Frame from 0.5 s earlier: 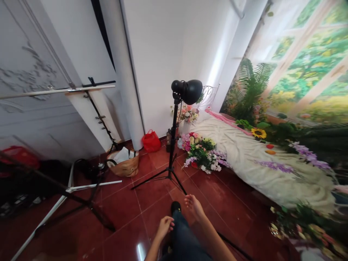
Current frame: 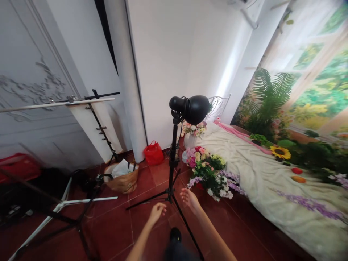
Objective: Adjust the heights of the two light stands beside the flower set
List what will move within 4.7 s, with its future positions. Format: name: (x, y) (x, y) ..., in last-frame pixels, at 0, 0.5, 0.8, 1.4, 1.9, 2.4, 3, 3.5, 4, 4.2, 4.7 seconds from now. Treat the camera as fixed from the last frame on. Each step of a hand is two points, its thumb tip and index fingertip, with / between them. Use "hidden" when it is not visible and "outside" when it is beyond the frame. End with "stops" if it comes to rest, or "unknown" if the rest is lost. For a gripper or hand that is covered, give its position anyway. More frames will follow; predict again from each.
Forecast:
black dome lamp on tripod stand: (174, 141) (172, 142) (173, 143) (175, 143) (175, 143) (175, 143) (174, 143) (174, 144) (176, 139) (181, 122) (182, 124)
left hand: (165, 203)/(165, 208) (178, 152)/(176, 151) stops
right hand: (185, 189)/(183, 191) (181, 161)/(179, 157) (181, 161)/(179, 158) (178, 159)/(175, 157) (178, 158)/(175, 155) (179, 160)/(178, 158) (182, 176)/(183, 164) (170, 152)/(171, 146) (169, 145)/(169, 142) (170, 132)/(170, 131) (170, 133)/(171, 132)

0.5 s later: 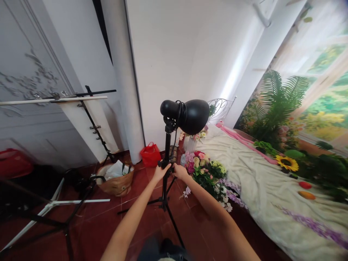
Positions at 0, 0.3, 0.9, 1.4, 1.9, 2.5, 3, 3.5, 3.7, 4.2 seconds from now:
black dome lamp on tripod stand: (167, 149) (168, 149) (171, 149) (171, 149) (170, 150) (169, 150) (169, 151) (172, 146) (178, 127) (179, 129)
right hand: (174, 173)/(173, 167) (174, 172)/(173, 169) (171, 170)/(169, 167) (172, 168)/(169, 164) (172, 171)/(172, 168) (175, 189)/(178, 175) (162, 163)/(164, 156) (161, 155)/(160, 152) (161, 141)/(162, 140) (161, 142)/(163, 141)

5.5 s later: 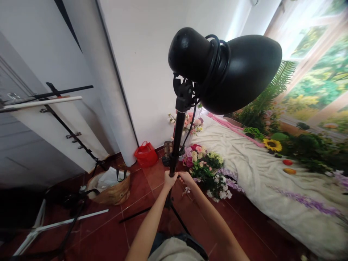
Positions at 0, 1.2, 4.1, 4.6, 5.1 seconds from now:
left hand: (178, 173)/(175, 177) (178, 173)/(175, 177) outside unknown
right hand: (177, 171)/(177, 175) (179, 170)/(180, 169) unknown

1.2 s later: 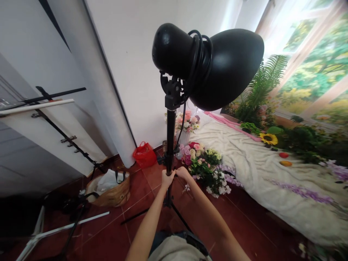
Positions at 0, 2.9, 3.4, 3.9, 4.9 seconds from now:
left hand: (175, 172)/(172, 176) outside unknown

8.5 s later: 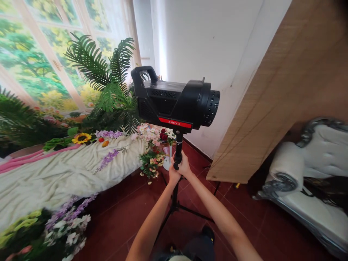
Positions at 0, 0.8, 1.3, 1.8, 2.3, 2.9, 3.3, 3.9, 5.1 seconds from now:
black LED studio light on tripod stand: (179, 147) (182, 123) (181, 127) (181, 127) (180, 126) (180, 127) (180, 127) (181, 126) (180, 139)
right hand: (172, 160)/(175, 155) (170, 139)/(175, 135) (173, 147)/(177, 139) (184, 173)/(186, 170) (188, 172)/(187, 176) (187, 172)/(189, 180) (188, 174)/(188, 178) (187, 173)/(189, 182) (184, 224)/(188, 237)

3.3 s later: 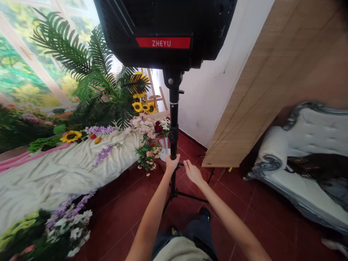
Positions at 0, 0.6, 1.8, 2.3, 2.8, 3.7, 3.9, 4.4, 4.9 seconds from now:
black LED studio light on tripod stand: (174, 117) (174, 116) (174, 130) (174, 130) hidden hidden hidden hidden hidden
right hand: (184, 163)/(184, 167) (183, 163)/(186, 171) (182, 209)/(186, 220) unknown

